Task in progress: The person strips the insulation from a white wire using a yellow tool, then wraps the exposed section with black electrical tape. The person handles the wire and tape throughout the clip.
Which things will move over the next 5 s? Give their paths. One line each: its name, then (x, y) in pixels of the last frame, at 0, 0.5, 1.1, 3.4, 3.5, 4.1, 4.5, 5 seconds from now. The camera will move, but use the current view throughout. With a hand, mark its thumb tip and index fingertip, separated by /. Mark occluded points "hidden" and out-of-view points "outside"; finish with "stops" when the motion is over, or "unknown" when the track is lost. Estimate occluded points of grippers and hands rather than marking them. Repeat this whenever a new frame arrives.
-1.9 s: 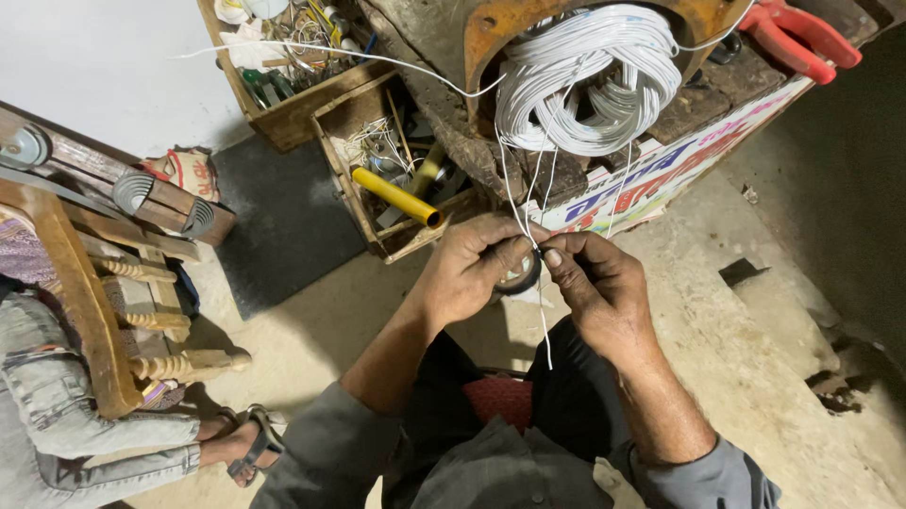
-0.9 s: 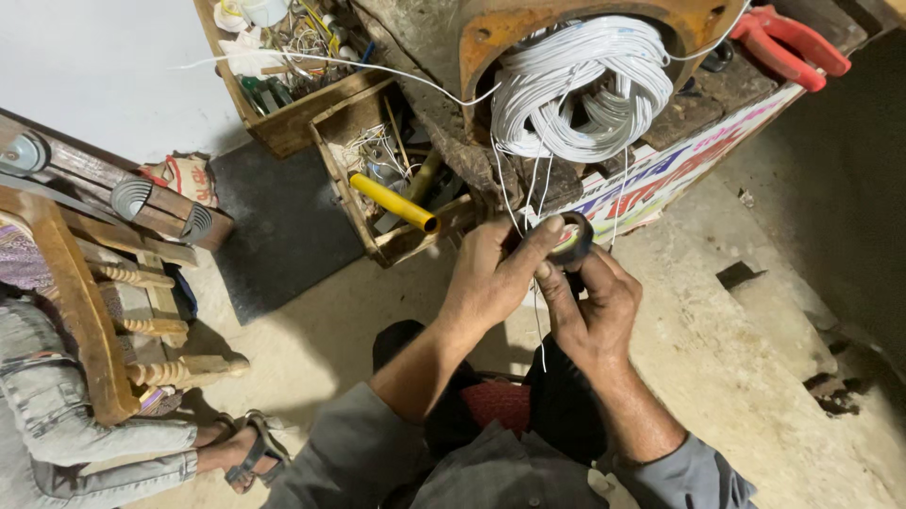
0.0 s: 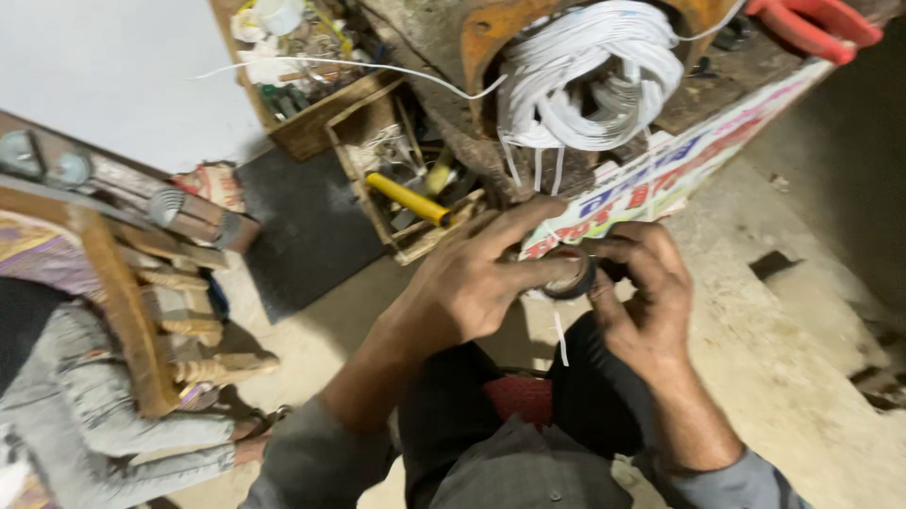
black electrical tape roll: (568, 271) (557, 218) (555, 260) hidden hidden (569, 210) (564, 215) (572, 260)
spliced white wires with black taped joint: (592, 254) (584, 248) (592, 247) hidden hidden (596, 240) (581, 234) (580, 237)
left hand: (532, 280)/(567, 263) (558, 246)/(543, 214) (546, 243)/(572, 199) unknown
right hand: (586, 267)/(591, 247) (583, 258)/(605, 240) (564, 256)/(566, 224) (607, 242)/(597, 227) (633, 251)/(622, 236) (595, 219)/(607, 205) (584, 251)/(584, 185) (577, 247)/(570, 226)

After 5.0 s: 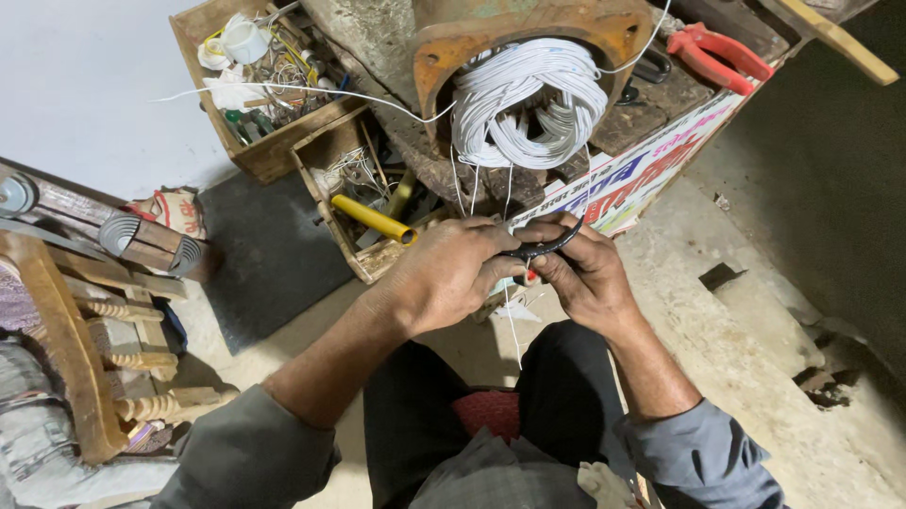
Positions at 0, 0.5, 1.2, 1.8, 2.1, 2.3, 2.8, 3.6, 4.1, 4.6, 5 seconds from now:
black electrical tape roll: (529, 271) (536, 281) (528, 283) (533, 252) (501, 230) (525, 271) (523, 263) (541, 279) (516, 216) (534, 263) (536, 254)
spliced white wires with black taped joint: (535, 249) (508, 252) (519, 259) (508, 253) (508, 242) (522, 251) (501, 255) (517, 252) (510, 248) stops
left hand: (514, 265)/(520, 248) (490, 281)/(505, 255) (503, 272)/(504, 258) (510, 275)/(496, 266) (500, 275)/(496, 267) (493, 271)/(512, 251) (487, 268)/(486, 257) (498, 264)/(514, 242) (508, 269)/(496, 266) (500, 257)/(497, 251) (493, 261)/(494, 252)
right hand: (534, 259)/(526, 239) (567, 294)/(542, 288) (534, 270)/(522, 256) (533, 278)/(526, 257) (528, 231)/(517, 222) (538, 254)/(520, 240) (553, 288)/(526, 278) (548, 252)/(530, 260) (532, 240)/(531, 216) (537, 240)/(526, 247) (561, 273)/(529, 250)

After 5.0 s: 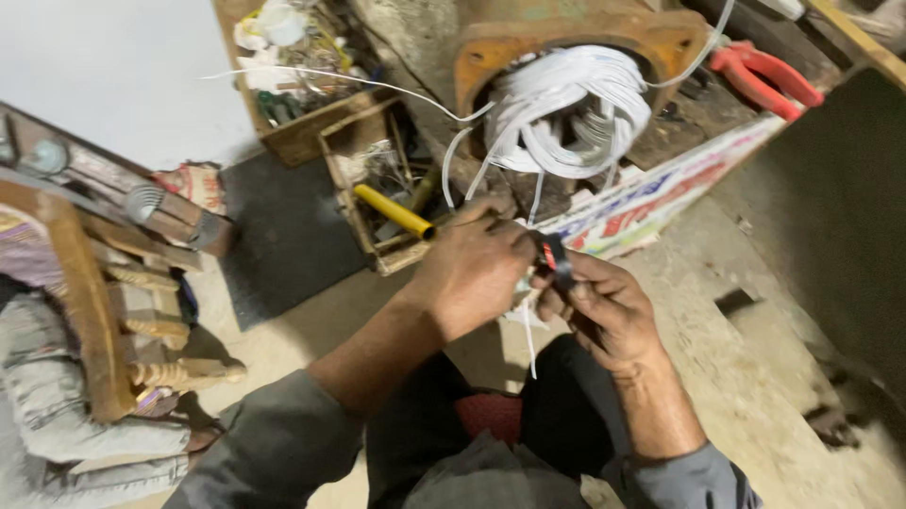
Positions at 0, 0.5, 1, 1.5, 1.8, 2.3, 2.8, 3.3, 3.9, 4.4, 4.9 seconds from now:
black electrical tape roll: (555, 263) (584, 234) (608, 210) (542, 259) (564, 264) (532, 220) (556, 264) (538, 224) (558, 263) (540, 232) (569, 260)
spliced white wires with black taped joint: (532, 249) (584, 197) (575, 195) (528, 242) (528, 247) stops
left hand: (511, 265)/(512, 257) (561, 246)/(559, 235) (557, 227)/(554, 220) (504, 261)/(520, 241) (516, 250)/(523, 230) (515, 266)/(528, 251) (518, 260)/(517, 242) (514, 262)/(518, 250) (511, 256)/(520, 229) (514, 263)/(517, 254) (517, 256)/(531, 225)
right hand: (579, 284)/(548, 258) (606, 213)/(608, 230) (621, 239)/(600, 229) (562, 235)/(540, 230) (571, 237)/(556, 248) (555, 231)/(549, 218) (561, 243)/(543, 246) (563, 236)/(547, 223) (557, 232)/(549, 249) (558, 225)/(549, 218) (567, 287)/(584, 252)

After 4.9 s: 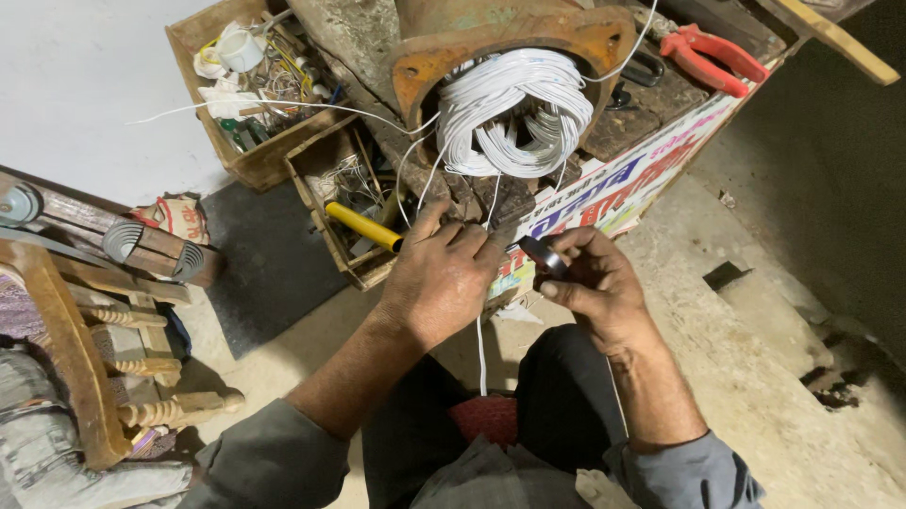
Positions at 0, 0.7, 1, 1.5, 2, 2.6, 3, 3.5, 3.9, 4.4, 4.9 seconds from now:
black electrical tape roll: (544, 257) (527, 242) (532, 236) (550, 256) (550, 261) (599, 259) hidden hidden hidden hidden (645, 74)
spliced white wires with black taped joint: (504, 250) (496, 256) (497, 242) (515, 233) (498, 231) (479, 243) (506, 248) (506, 248) (497, 242) (474, 217) (489, 235)
single white wire lead: (480, 325) (480, 325) (480, 325) (480, 325) (480, 325) (480, 325) (480, 325) (480, 325) (480, 325) (480, 325) (494, 275)
left hand: (491, 259)/(502, 228) (460, 277)/(475, 234) (530, 300)/(539, 257) (534, 254)/(538, 206) (504, 248)/(516, 234) (497, 284)/(488, 254) (415, 385)/(404, 367) (409, 312)/(410, 291) (472, 199)/(449, 180) (428, 163)/(420, 162) (516, 272)/(511, 257)
right hand: (545, 285)/(558, 248) (538, 207)/(520, 211) (570, 209)/(526, 213) (562, 244)/(531, 226) (557, 248)/(530, 253) (599, 250)/(588, 247) (638, 75)/(642, 59) (606, 221)/(613, 207) (533, 261)/(533, 235) (550, 219)/(543, 197) (546, 227)/(544, 209)

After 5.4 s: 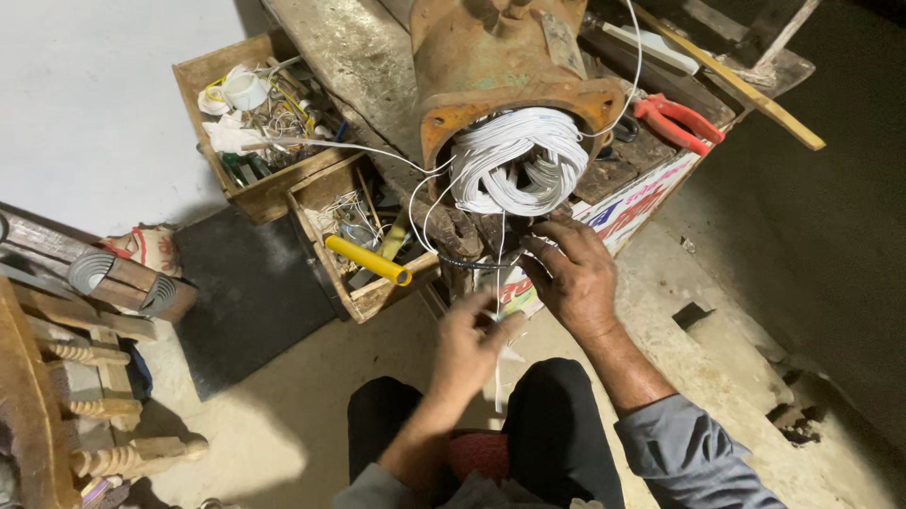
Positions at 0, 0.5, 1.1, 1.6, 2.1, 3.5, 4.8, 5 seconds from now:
spliced white wires with black taped joint: (476, 264) (475, 271) (460, 264) (433, 243) (435, 223) (479, 140) (486, 150) (493, 151)
single white wire lead: (498, 304) (512, 313) (516, 247) (566, 236) (562, 265) (557, 272) stops
left hand: (517, 318)/(508, 300) (506, 279)/(509, 276) (486, 267)/(482, 265) (460, 243)/(456, 237) (453, 221)/(449, 217) (487, 200)/(464, 144) (474, 183)/(471, 166) (479, 184)/(479, 159)
right hand: (527, 260)/(529, 240) (531, 269)/(523, 247) (526, 240)/(519, 238) (602, 289)/(592, 291) (555, 242)/(569, 239) (506, 164)/(504, 143) (519, 159)/(507, 138) (522, 157)/(517, 136)

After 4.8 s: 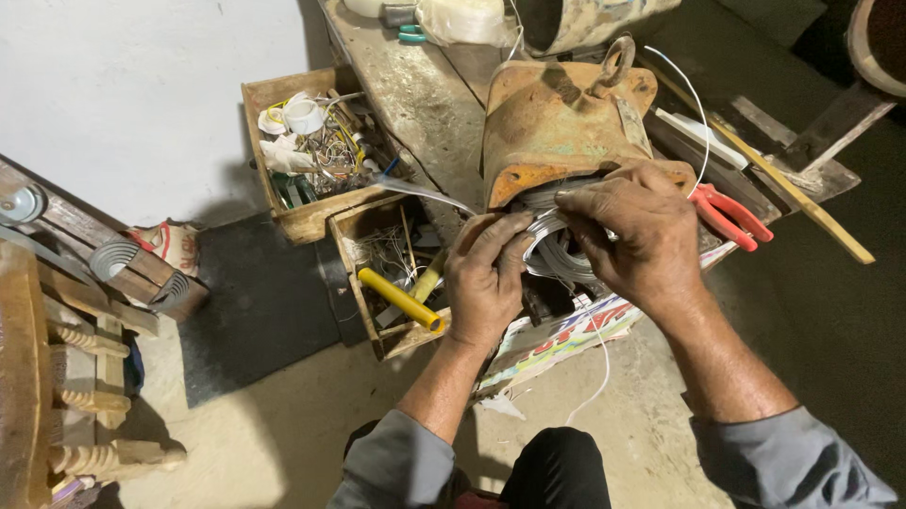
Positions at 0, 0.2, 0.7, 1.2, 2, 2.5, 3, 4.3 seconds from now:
spliced white wires with black taped joint: (538, 206) (545, 209) (543, 198) (529, 208) (518, 225) (520, 220) (519, 216) (527, 208)
left hand: (522, 236)/(522, 219) (527, 238)/(533, 214) (527, 226)/(532, 210) (520, 237)/(525, 215) (511, 274)/(505, 238) (523, 276)/(508, 224) (526, 275)/(505, 227) (515, 267)/(530, 212)
right hand: (572, 221)/(566, 199) (575, 219)/(576, 199) (588, 220)/(582, 188) (588, 250)/(564, 214) (589, 251)/(560, 215) (564, 247)/(559, 219) (570, 254)/(557, 227) (597, 249)/(591, 217)

